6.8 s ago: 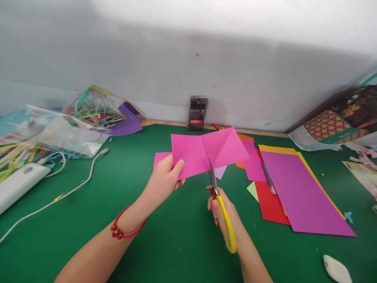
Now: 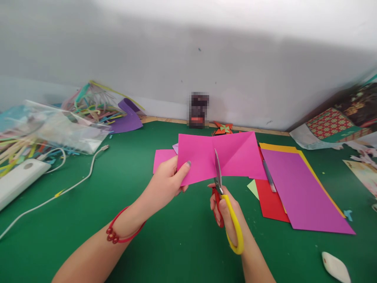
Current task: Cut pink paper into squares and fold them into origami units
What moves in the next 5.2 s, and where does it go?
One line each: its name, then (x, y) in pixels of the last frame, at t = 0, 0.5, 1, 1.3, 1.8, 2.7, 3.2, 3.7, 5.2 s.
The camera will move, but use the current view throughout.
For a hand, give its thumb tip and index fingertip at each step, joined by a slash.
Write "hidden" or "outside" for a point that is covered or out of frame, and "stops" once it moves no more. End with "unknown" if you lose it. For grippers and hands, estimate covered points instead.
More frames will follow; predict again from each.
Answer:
plain pink paper piece: (201, 156) (202, 157) (202, 157) (202, 157) (202, 157) (201, 157) (204, 165) (207, 170) (207, 172)
left hand: (192, 164)/(186, 176) (193, 165)/(186, 176) (193, 165)/(186, 177) (193, 166)/(187, 177) (193, 166)/(186, 177) (192, 165)/(186, 176) (196, 171)/(188, 183) (199, 178)/(191, 189) (202, 178)/(195, 189)

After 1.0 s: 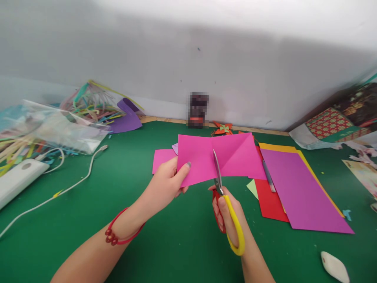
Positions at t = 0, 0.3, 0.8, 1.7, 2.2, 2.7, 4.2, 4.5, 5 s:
plain pink paper piece: (201, 157) (201, 157) (201, 158) (201, 158) (204, 165) (206, 170) stops
left hand: (193, 166)/(186, 177) (193, 166)/(186, 177) (193, 166)/(186, 177) (192, 165)/(186, 177) (195, 171)/(188, 183) (199, 178)/(190, 190) stops

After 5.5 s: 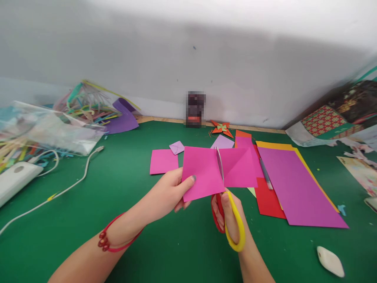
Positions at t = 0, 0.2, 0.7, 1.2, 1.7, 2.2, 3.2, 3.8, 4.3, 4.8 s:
scissors with red and yellow handles: (225, 195) (225, 195) (225, 194) (224, 194) (225, 194) (225, 194) (225, 195) (225, 195) (225, 195) (239, 192)
plain pink paper piece: (204, 172) (203, 171) (203, 171) (200, 168) (201, 170) (201, 170) (202, 171) (202, 171) (201, 171) (185, 149)
left hand: (198, 179)/(190, 191) (197, 178)/(190, 190) (197, 177)/(189, 189) (196, 174)/(186, 190) (197, 176)/(189, 188) (197, 175)/(188, 188) (198, 177)/(190, 189) (198, 178)/(190, 190) (197, 177)/(188, 189) (183, 155)/(182, 154)
right hand: (221, 191)/(218, 208) (221, 191)/(218, 208) (227, 194)/(215, 205) (226, 195)/(214, 203) (225, 193)/(216, 204) (224, 193)/(215, 203) (220, 191)/(213, 201) (219, 191)/(214, 202) (217, 191)/(216, 209) (248, 180)/(224, 182)

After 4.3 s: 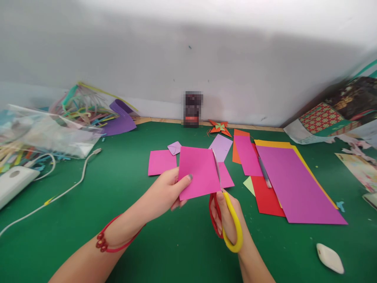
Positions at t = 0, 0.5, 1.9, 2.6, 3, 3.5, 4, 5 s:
scissors with red and yellow handles: (223, 195) (238, 192) (226, 191) (218, 190) (217, 192) (226, 185) (223, 184) (221, 178)
plain pink paper piece: (199, 171) (184, 150) (193, 145) stops
pink paper rectangle with center fold: (162, 162) (162, 162) (165, 167) (179, 185) (187, 187) (196, 175) (194, 181) (193, 185)
left hand: (194, 178)/(186, 190) (180, 156)/(179, 155) (158, 157)/(156, 161) (183, 170)/(167, 172) (188, 174)/(177, 176) (185, 177)/(194, 168) (193, 170)/(189, 177) (189, 169)/(191, 169)
right hand: (215, 191)/(215, 210) (246, 179)/(222, 182) (230, 177)/(212, 183) (218, 181)/(204, 195) (205, 189)/(204, 198) (211, 184)/(214, 192) (208, 182)/(212, 194) (208, 179)/(210, 181)

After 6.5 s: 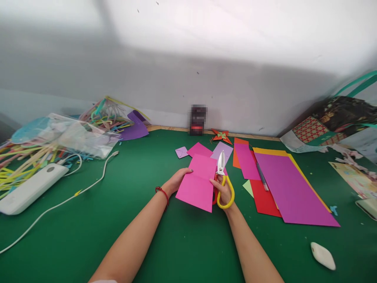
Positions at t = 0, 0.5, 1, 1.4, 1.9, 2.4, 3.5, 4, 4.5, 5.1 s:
scissors with red and yellow handles: (222, 178) (226, 179) (226, 179) (225, 180) (221, 185) (226, 180) hidden (209, 187) (206, 189) (210, 188)
pink paper rectangle with center fold: (199, 181) (204, 182) (206, 183) (189, 154) (201, 163) (194, 152) (185, 140) (187, 139) (188, 139) (200, 148)
left hand: (195, 170)/(197, 174) (196, 172)/(197, 174) (198, 178)/(190, 181) (188, 161)/(185, 163) (200, 173)/(196, 178) (187, 160)/(187, 173) (179, 153)/(189, 162) (183, 155)/(192, 163) (181, 156)/(191, 166) (193, 161)/(199, 174)
right hand: (210, 180)/(210, 171) (215, 178)/(214, 176) (217, 178)/(216, 175) (223, 174)/(217, 173) (210, 179)/(211, 185) (221, 175)/(216, 175) unknown

